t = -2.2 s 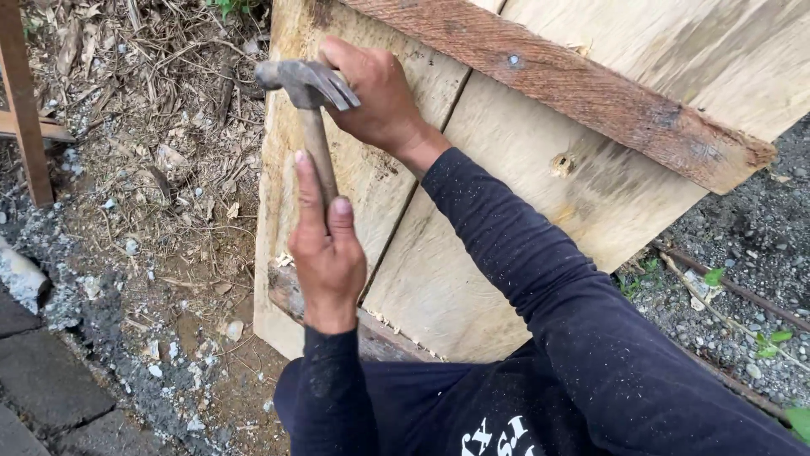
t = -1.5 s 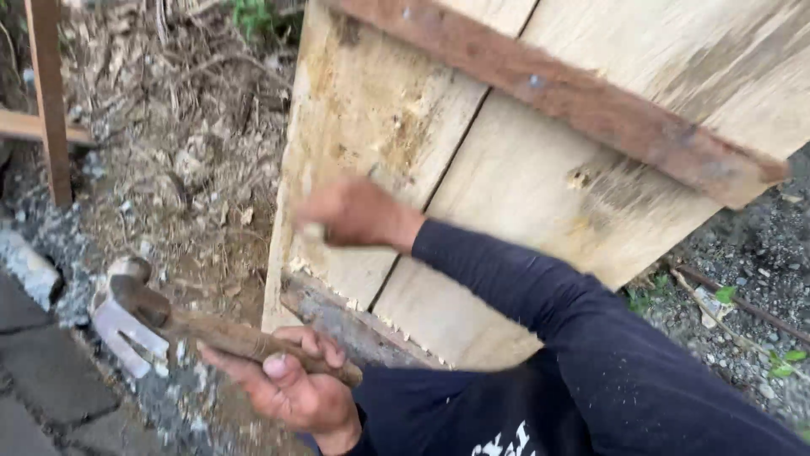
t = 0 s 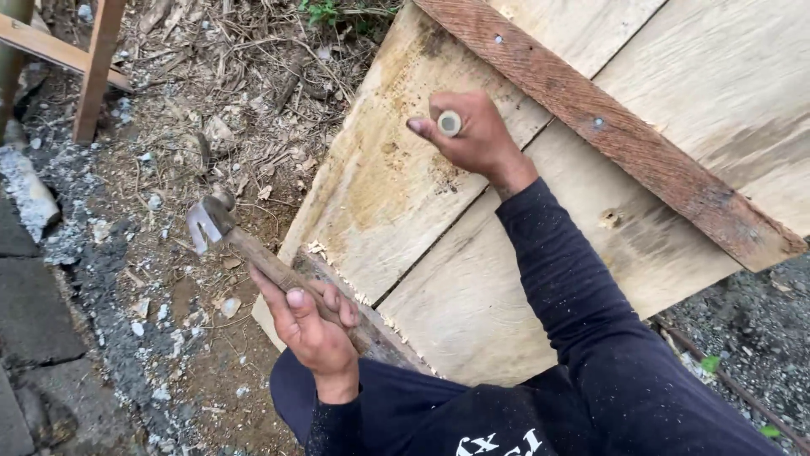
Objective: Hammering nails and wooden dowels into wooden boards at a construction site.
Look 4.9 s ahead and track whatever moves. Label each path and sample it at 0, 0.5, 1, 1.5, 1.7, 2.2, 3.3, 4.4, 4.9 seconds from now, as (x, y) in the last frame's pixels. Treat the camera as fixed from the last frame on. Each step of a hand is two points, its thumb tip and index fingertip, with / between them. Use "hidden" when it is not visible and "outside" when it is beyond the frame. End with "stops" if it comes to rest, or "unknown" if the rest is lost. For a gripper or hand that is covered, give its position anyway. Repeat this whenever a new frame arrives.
claw hammer with wooden handle: (270, 269) (261, 245) (410, 156) (355, 179) (304, 246) (259, 256) (397, 170) (367, 176) (288, 263)
chisel with pale round handle: (449, 124) (422, 118) (446, 102) (470, 86) (388, 193) (425, 155) (458, 99) (429, 118) (444, 127)
left hand: (290, 292)/(249, 263) (282, 278)/(241, 248) (397, 209)/(363, 163) (378, 216)/(341, 174) (327, 266)/(284, 238) (305, 294)/(247, 267) (407, 225)/(376, 186) (399, 199)/(393, 197) (308, 281)/(333, 270)
right hand: (416, 108)/(451, 129) (385, 108)/(421, 122) (393, 110)/(405, 116) (436, 70)/(466, 90) (364, 166)/(394, 177) (404, 134)/(422, 146) (428, 95)/(453, 114) (407, 89)/(431, 104) (433, 101)/(454, 123)

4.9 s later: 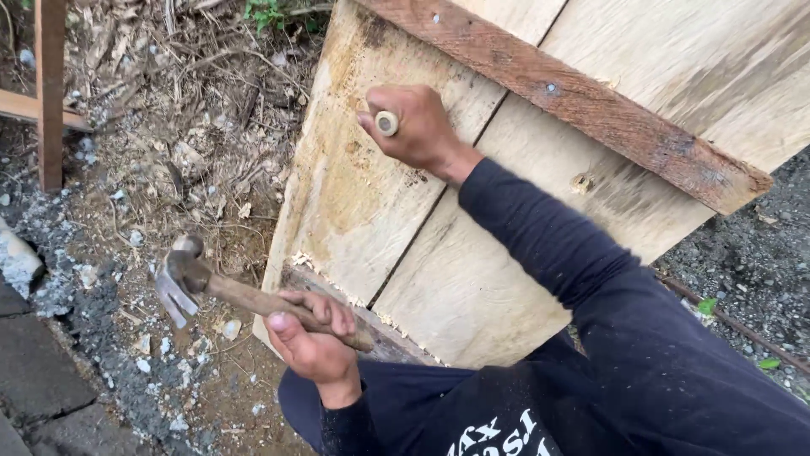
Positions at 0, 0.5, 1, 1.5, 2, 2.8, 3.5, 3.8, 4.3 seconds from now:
claw hammer with wooden handle: (253, 300) (288, 288) (290, 298) (245, 233) (329, 157) (291, 303) (360, 118) (392, 111) (262, 237)
chisel with pale round handle: (387, 123) (400, 88) (342, 122) (362, 89) (388, 88) (386, 75) (430, 73) (443, 69) (415, 42)
left hand: (276, 315)/(305, 294) (294, 309)/(323, 300) (298, 314)/(323, 304) (327, 230)/(323, 223) (345, 201)/(340, 214) (300, 321)/(327, 307) (369, 170)/(365, 176) (392, 170)/(383, 170) (277, 287)/(314, 265)
right hand: (369, 99)/(396, 116) (369, 130)/(395, 132) (311, 106)/(339, 116) (340, 71)/(361, 88) (354, 84)/(384, 96) (359, 105)/(387, 102) (391, 95)/(397, 79) (395, 102)/(407, 95) (376, 61)/(402, 67)

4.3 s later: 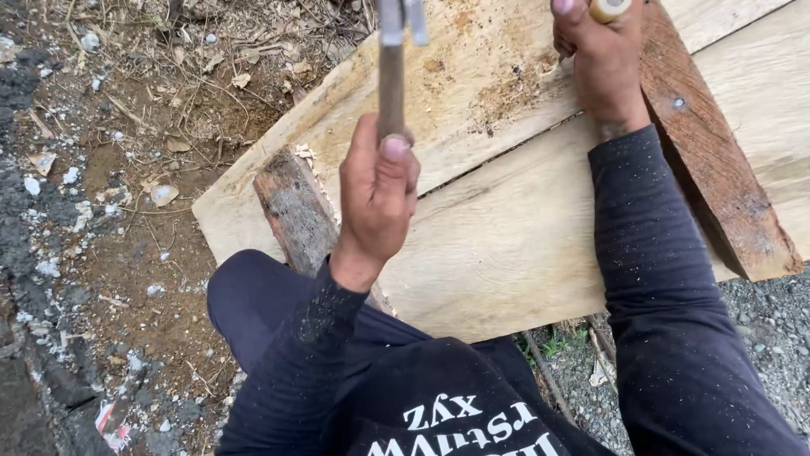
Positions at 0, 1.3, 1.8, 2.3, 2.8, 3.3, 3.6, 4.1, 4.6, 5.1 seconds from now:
claw hammer with wooden handle: (392, 82) (554, 29) (349, 109) (442, 71) (526, 60) (521, 59) (387, 141) (370, 174) (411, 91) (526, 30)
chisel with pale round handle: (607, 10) (594, 30) (592, 32) (580, 6) (572, 22) (565, 37) (560, 40) (604, 17) outside (568, 17)
left hand: (386, 141)/(405, 148) (540, 73)/(515, 57) (361, 148)/(389, 148) (423, 132)/(431, 143) (507, 110)/(488, 82) (497, 118)/(484, 120) (392, 182)/(405, 187) (371, 193)/(389, 200) (404, 137)/(425, 144) (512, 72)/(481, 80)
right hand: (563, 1)/(570, 26) (547, 29)/(556, 11) (565, 15)/(571, 42) (533, 7)/(543, 25) (516, 26)/(529, 32) (518, 47)/(526, 19) (517, 29)/(544, 45) outside/(574, 36) (531, 4)/(553, 24) (518, 36)/(522, 33)

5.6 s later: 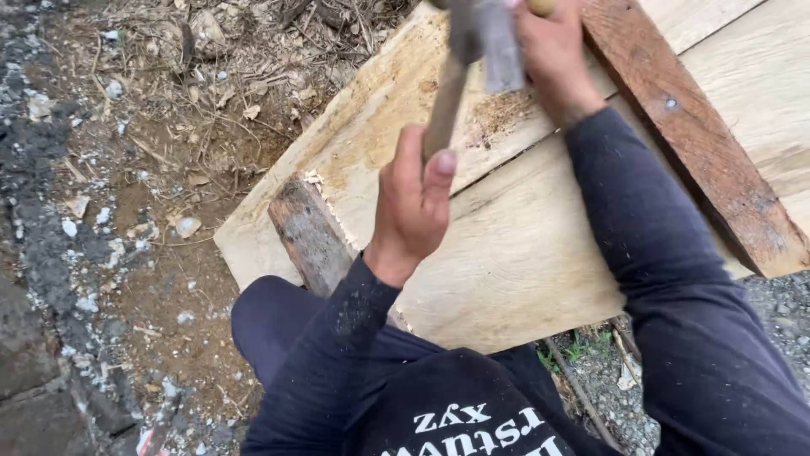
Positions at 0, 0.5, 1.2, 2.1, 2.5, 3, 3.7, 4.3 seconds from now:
claw hammer with wooden handle: (448, 95) (337, 163) (456, 79) (325, 171) (291, 176) (303, 172) (463, 59) (351, 167)
chisel with pale round handle: (540, 6) (437, 136) hidden (514, 51) (445, 107) (464, 85) (493, 48) (508, 31)
left hand: (450, 147)/(445, 148) (352, 197)/(371, 190) (436, 119)/(422, 134) (324, 191)/(349, 199) (300, 206)/(329, 203) (345, 206)/(356, 198) (459, 106)/(431, 117) (354, 190)/(370, 200)
right hand: (510, 15)/outside (404, 131)/(417, 142) (458, 22)/(473, 39) (484, 25)/(499, 66) (400, 105)/(409, 137) (451, 49)/(452, 71) (473, 28)/(483, 53) (477, 36)/(489, 74)

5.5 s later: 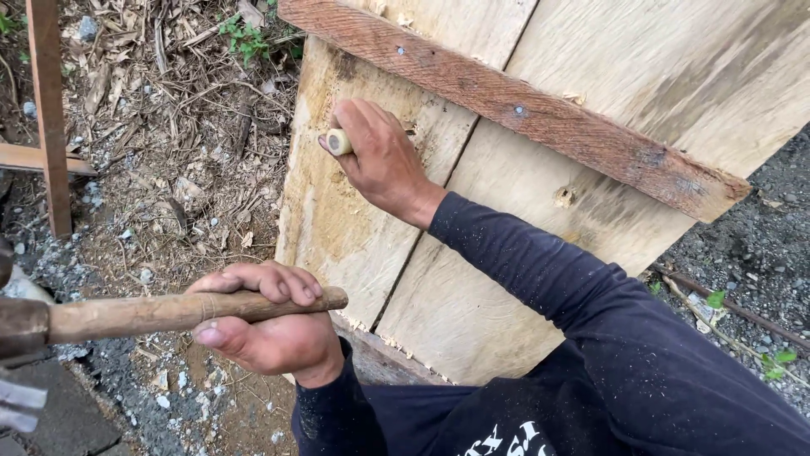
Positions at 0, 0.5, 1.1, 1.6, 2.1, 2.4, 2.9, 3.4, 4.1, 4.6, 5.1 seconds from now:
claw hammer with wooden handle: (139, 314) (347, 189) (332, 203) (313, 205) (285, 281) (332, 287) (379, 302) (384, 310) (321, 328) (319, 241) (300, 318)
chisel with pale round handle: (339, 142) (352, 132) (367, 119) (378, 120) (360, 144) (353, 119) (368, 141) (355, 148) (343, 155) (362, 149) (375, 148)
left hand: (199, 333)/(235, 278) (340, 236)/(345, 243) (343, 233)/(344, 235) (343, 237)/(338, 244) (297, 303)/(330, 282) (336, 300)/(361, 300) (384, 326)/(395, 338) (388, 329)/(390, 335) (331, 345)/(348, 342) (350, 234)/(346, 237) (315, 331)/(335, 322)
right hand: (323, 136)/(342, 132) (340, 133)/(348, 132) (361, 115)/(364, 105) (365, 128)/(363, 105) (318, 136)/(356, 148) (324, 109)/(362, 133) (332, 141)/(365, 151) (319, 167)/(365, 183) (310, 157)/(333, 150) (338, 135)/(350, 121) (348, 141)/(347, 140)

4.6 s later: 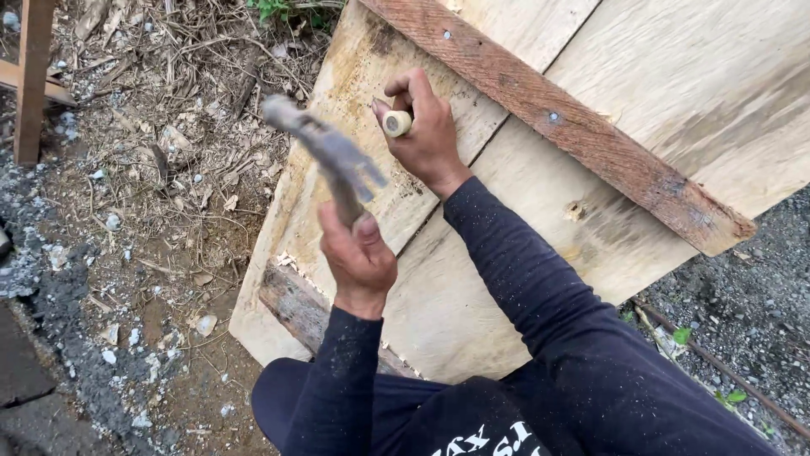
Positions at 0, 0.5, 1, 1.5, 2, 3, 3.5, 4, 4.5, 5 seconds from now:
claw hammer with wooden handle: (344, 200) (297, 277) (330, 284) (363, 322) (365, 317) (369, 278) (372, 254) stops
chisel with pale round handle: (397, 123) (410, 124) (417, 94) (414, 115) (402, 132) (393, 77) (460, 141) (400, 85) (429, 92) (361, 87)
left hand: (375, 200)/(365, 204) (310, 292)/(329, 288) (330, 296)/(348, 302) (362, 332)/(376, 346) (367, 318)/(345, 306) (396, 53)/(409, 88) (347, 46)/(377, 77) (395, 66)/(407, 100) (390, 64)/(403, 103) (296, 89)/(344, 121)
right hand: (376, 104)/(392, 92) (384, 111)/(384, 110) (395, 77)/(397, 81) (381, 89)/(412, 118) (476, 146)/(503, 73) (479, 99)/(472, 27) (473, 92)/(469, 18) (493, 38)/(481, 23) (495, 57)/(475, 31) (493, 53)/(473, 33)

